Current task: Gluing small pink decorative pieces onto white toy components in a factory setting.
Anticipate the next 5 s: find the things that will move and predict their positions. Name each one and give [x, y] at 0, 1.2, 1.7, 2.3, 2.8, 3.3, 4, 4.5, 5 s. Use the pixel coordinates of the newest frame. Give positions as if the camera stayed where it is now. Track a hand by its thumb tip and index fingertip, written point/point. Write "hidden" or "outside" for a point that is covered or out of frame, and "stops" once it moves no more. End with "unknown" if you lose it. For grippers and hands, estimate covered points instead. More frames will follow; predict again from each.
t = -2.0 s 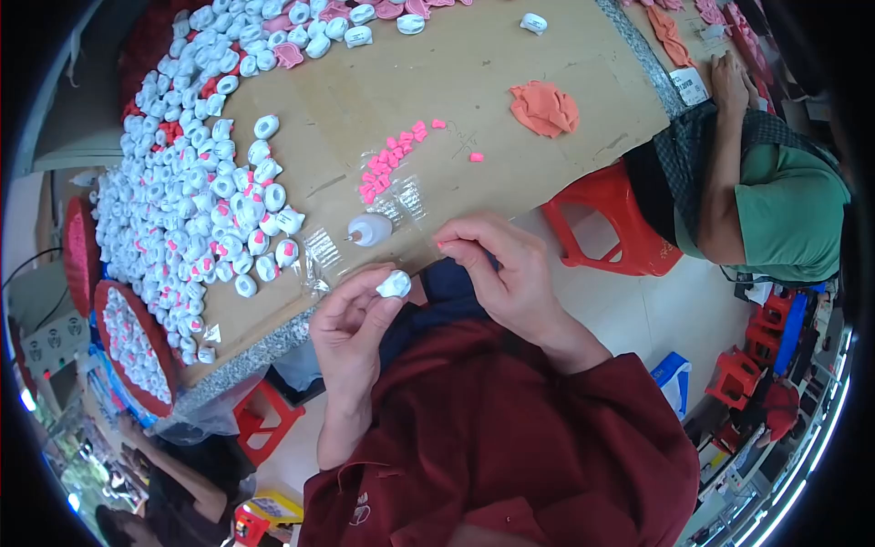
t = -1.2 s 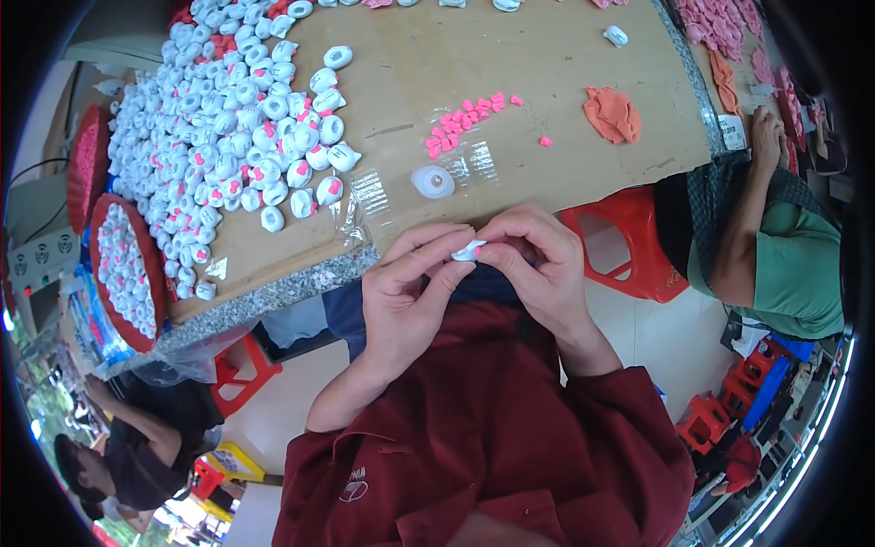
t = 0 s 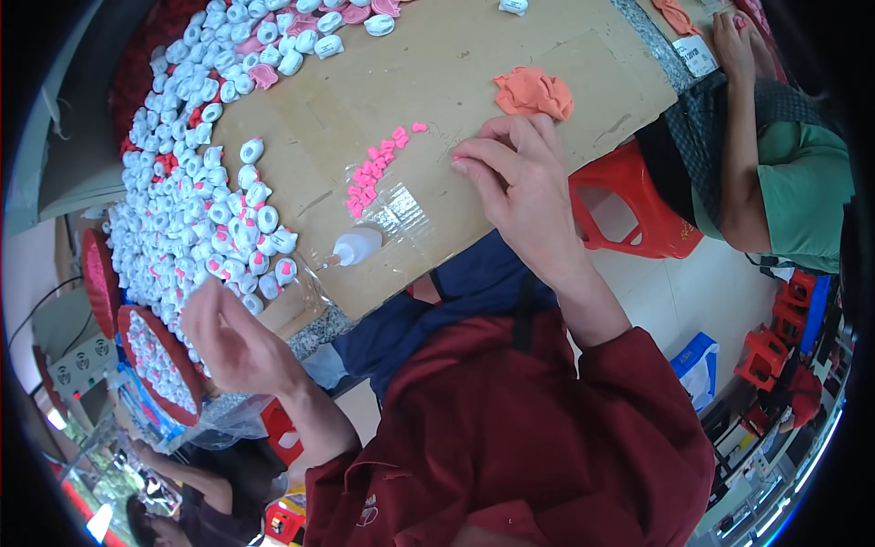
translucent glue bottle: [355, 246] [355, 246] [355, 246] [355, 246] [355, 246] [355, 246] [355, 246] [348, 257] [419, 273]
small pink piece: [455, 160] [459, 262] outside hidden hidden hidden [439, 155] stops
left hand: [229, 292]/[218, 278] [444, 267]/[439, 245] [443, 304]/[450, 291] [404, 317]/[410, 302] [408, 314]/[416, 300] [391, 334]/[398, 321] [232, 97]/[225, 81] [227, 98]/[223, 78] [222, 109]/[221, 84]
right hand: [475, 161]/[472, 148] [473, 265]/[465, 254] outside unknown

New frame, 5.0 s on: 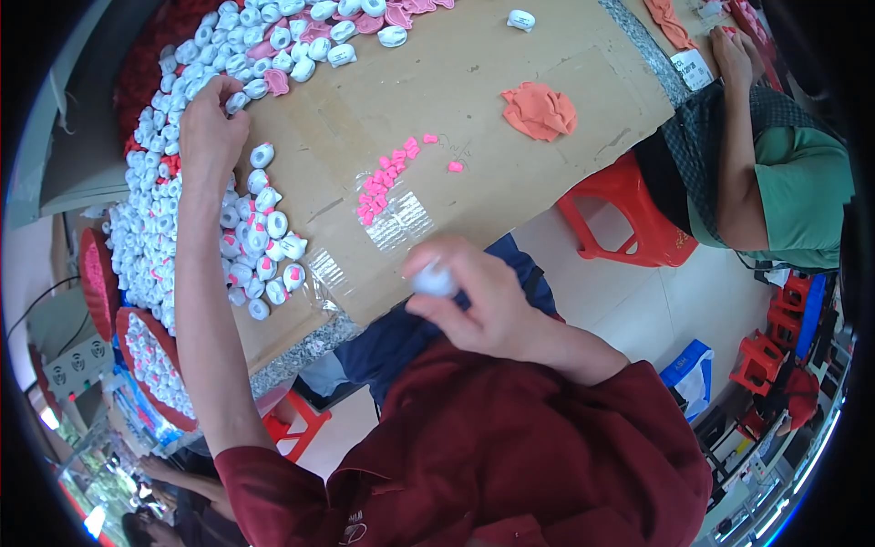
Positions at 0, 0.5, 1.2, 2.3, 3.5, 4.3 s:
translucent glue bottle: [435, 279] [544, 174] [502, 155] outside [460, 298] [445, 288]
white toy component: [235, 103] [356, 295] [379, 326] [388, 302] [352, 290] [355, 289]
left hand: [236, 111]/[235, 85] [367, 314]/[345, 274] [376, 343]/[363, 306] [383, 316]/[374, 282] [354, 306]/[338, 276] [357, 305]/[341, 276]
right hand: [417, 295]/[416, 259] [517, 176]/[520, 147] [474, 163]/[475, 135] outside [443, 313]/[439, 265] [432, 305]/[433, 261]

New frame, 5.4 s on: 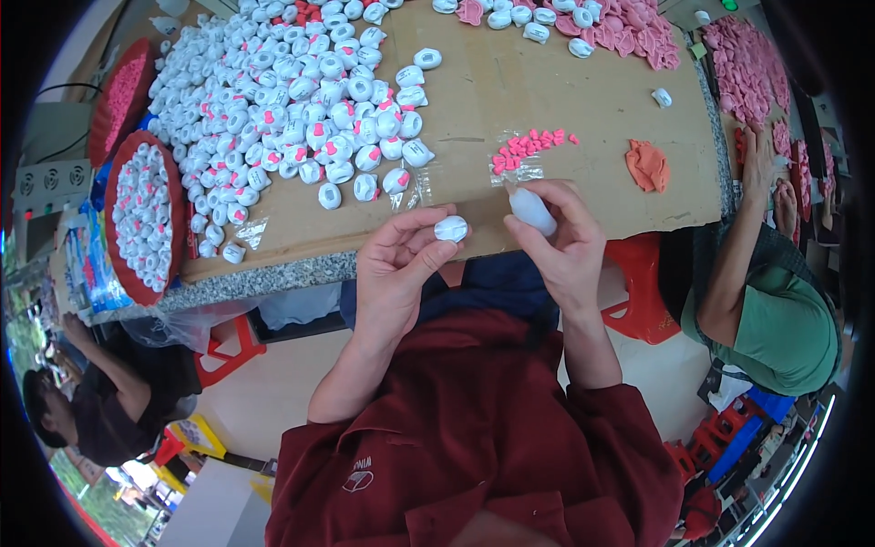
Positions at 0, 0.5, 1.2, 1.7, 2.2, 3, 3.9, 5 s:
translucent glue bottle: [530, 209] [500, 198] [500, 198] [500, 198] [500, 198] [500, 198] [552, 213] [568, 254]
orange cloth: [647, 165] [643, 164] [616, 210] [629, 174] stops
white toy component: [451, 228] [468, 249] [508, 260] [501, 261] [512, 266] [488, 260] hidden hidden
small pink piece: [573, 138] [573, 138] [573, 138] [576, 138] [527, 275] [501, 267] hidden hidden
white toy component: hidden hidden hidden hidden hidden hidden [393, 10] [451, 209]
left hand: [447, 245]/[442, 212] [465, 267]/[459, 236] [504, 279]/[501, 249] [495, 278]/[490, 247] [502, 278]/[507, 248] [480, 269]/[486, 248] [390, 14]/outside [461, 225]/[452, 178]
right hand: [515, 224]/[527, 189] [640, 167]/[655, 156] [606, 210]/[629, 204] [586, 148]/[586, 138] [534, 276]/[542, 254] [511, 269]/[520, 256] [536, 229]/[557, 189] [538, 271]/[555, 227]

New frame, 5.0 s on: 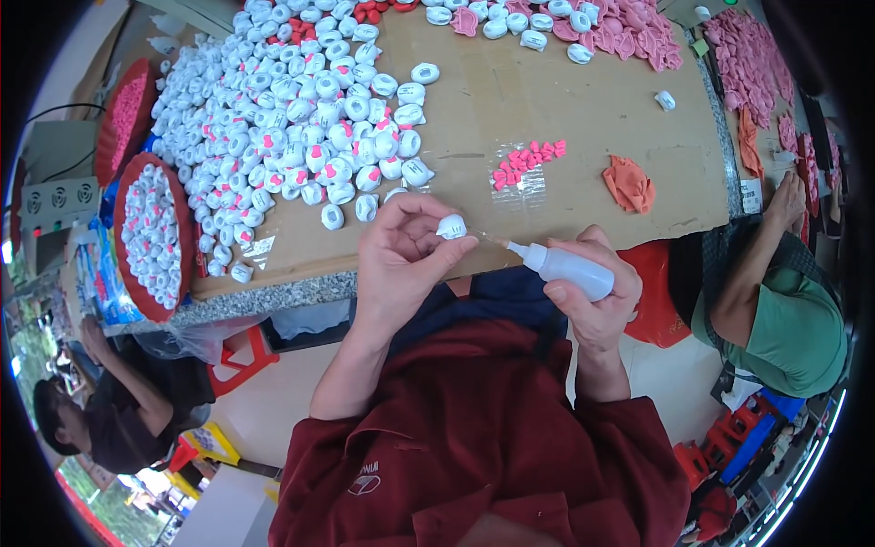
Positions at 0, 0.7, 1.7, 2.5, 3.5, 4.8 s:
translucent glue bottle: [569, 269] [559, 267] [563, 246] [477, 206] [477, 206] [508, 161]
white toy component: [451, 227] [456, 228] [448, 234] [471, 258] [494, 272] hidden
small pink piece: hidden hidden hidden [546, 145] [505, 274] hidden
left hand: [462, 243]/[451, 195] [463, 248]/[458, 208] [455, 256]/[448, 217] [469, 275]/[465, 240] [485, 285]/[489, 263] [363, 27]/[366, 17]
right hand: [539, 286]/[555, 241] [536, 283]/[545, 243] [540, 266]/[551, 222] [575, 145]/[569, 134] [513, 273]/[515, 263] [497, 174]/[521, 138]

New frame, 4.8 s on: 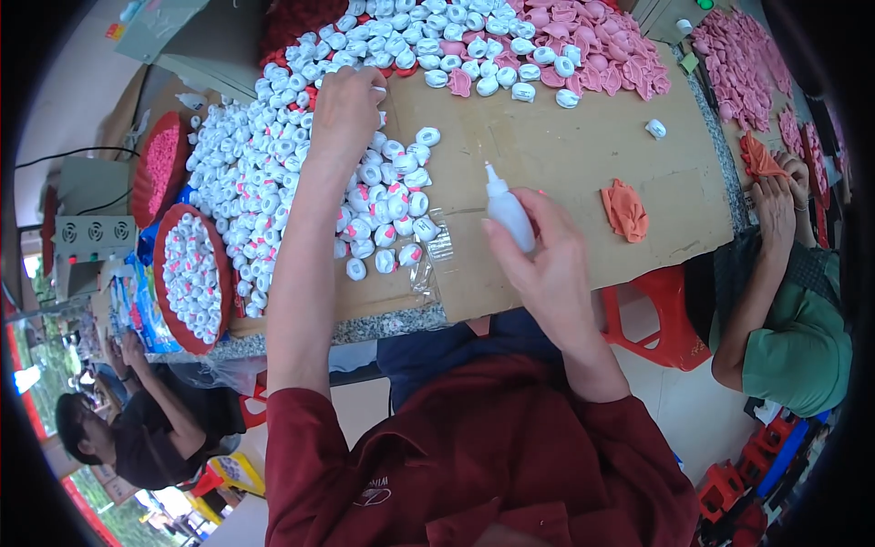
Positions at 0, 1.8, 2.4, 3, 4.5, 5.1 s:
translucent glue bottle: [507, 215] [564, 305] [561, 285] [489, 254] stops
orange cloth: [623, 209] [623, 209] [623, 209] [618, 208] [604, 225] [604, 225]
white toy component: [379, 90] [458, 270] [460, 275] [473, 307] [504, 304] [514, 313]
small pink piece: hidden hidden hidden hidden [546, 270] [523, 317]
left hand: [374, 91]/[375, 81] [452, 284]/[451, 254] [445, 283]/[459, 257] [457, 311]/[472, 284] [499, 317]/[497, 289] [505, 327]/[505, 298]
right hand: [498, 226]/[519, 191] [548, 319]/[556, 284] [543, 301]/[558, 263] [621, 220]/[633, 203] [558, 281]/[558, 270] [528, 321]/[531, 302]

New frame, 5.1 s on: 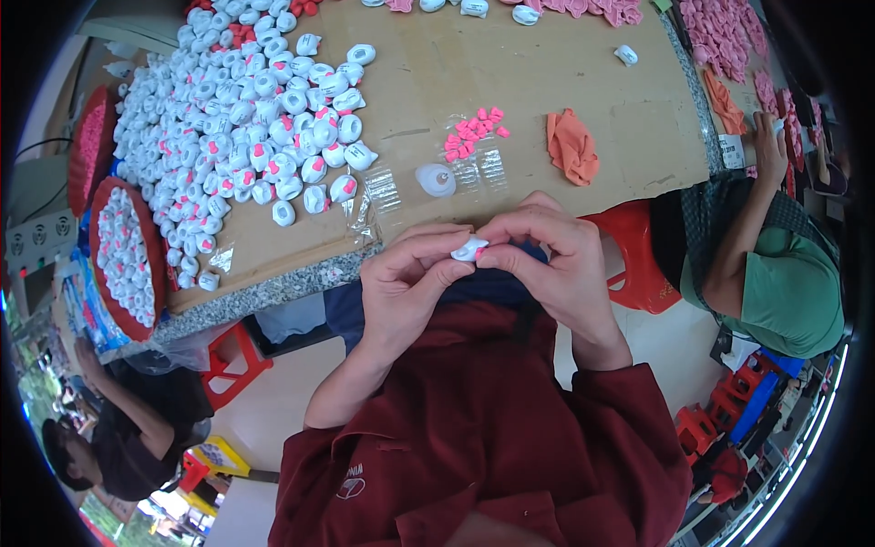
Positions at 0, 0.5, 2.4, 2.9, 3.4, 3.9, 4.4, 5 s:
translucent glue bottle: [435, 179] [435, 179] [545, 214] [545, 216] [545, 217] [434, 184] [424, 186] [424, 186]
white toy component: hidden hidden [432, 172] [437, 173] [424, 174] [394, 217] [419, 232] [443, 241]
small pink piece: [502, 131] [502, 131] [502, 131] [502, 131] [502, 131] [502, 131] [493, 135] [451, 245]
left hand: [459, 267]/[457, 232] [456, 262]/[455, 232] [430, 185]/[429, 155] [436, 188]/[433, 155] [424, 191]/[421, 156] [391, 232]/[386, 198] [414, 248]/[414, 212] [437, 255]/[442, 226]
right hand: [486, 257]/[488, 234] [477, 252]/[481, 234] [517, 232]/[530, 193] [521, 232]/[532, 195] [522, 231]/[532, 196] [436, 203]/[440, 167] [515, 142]/[516, 134] [470, 241]/[471, 228]

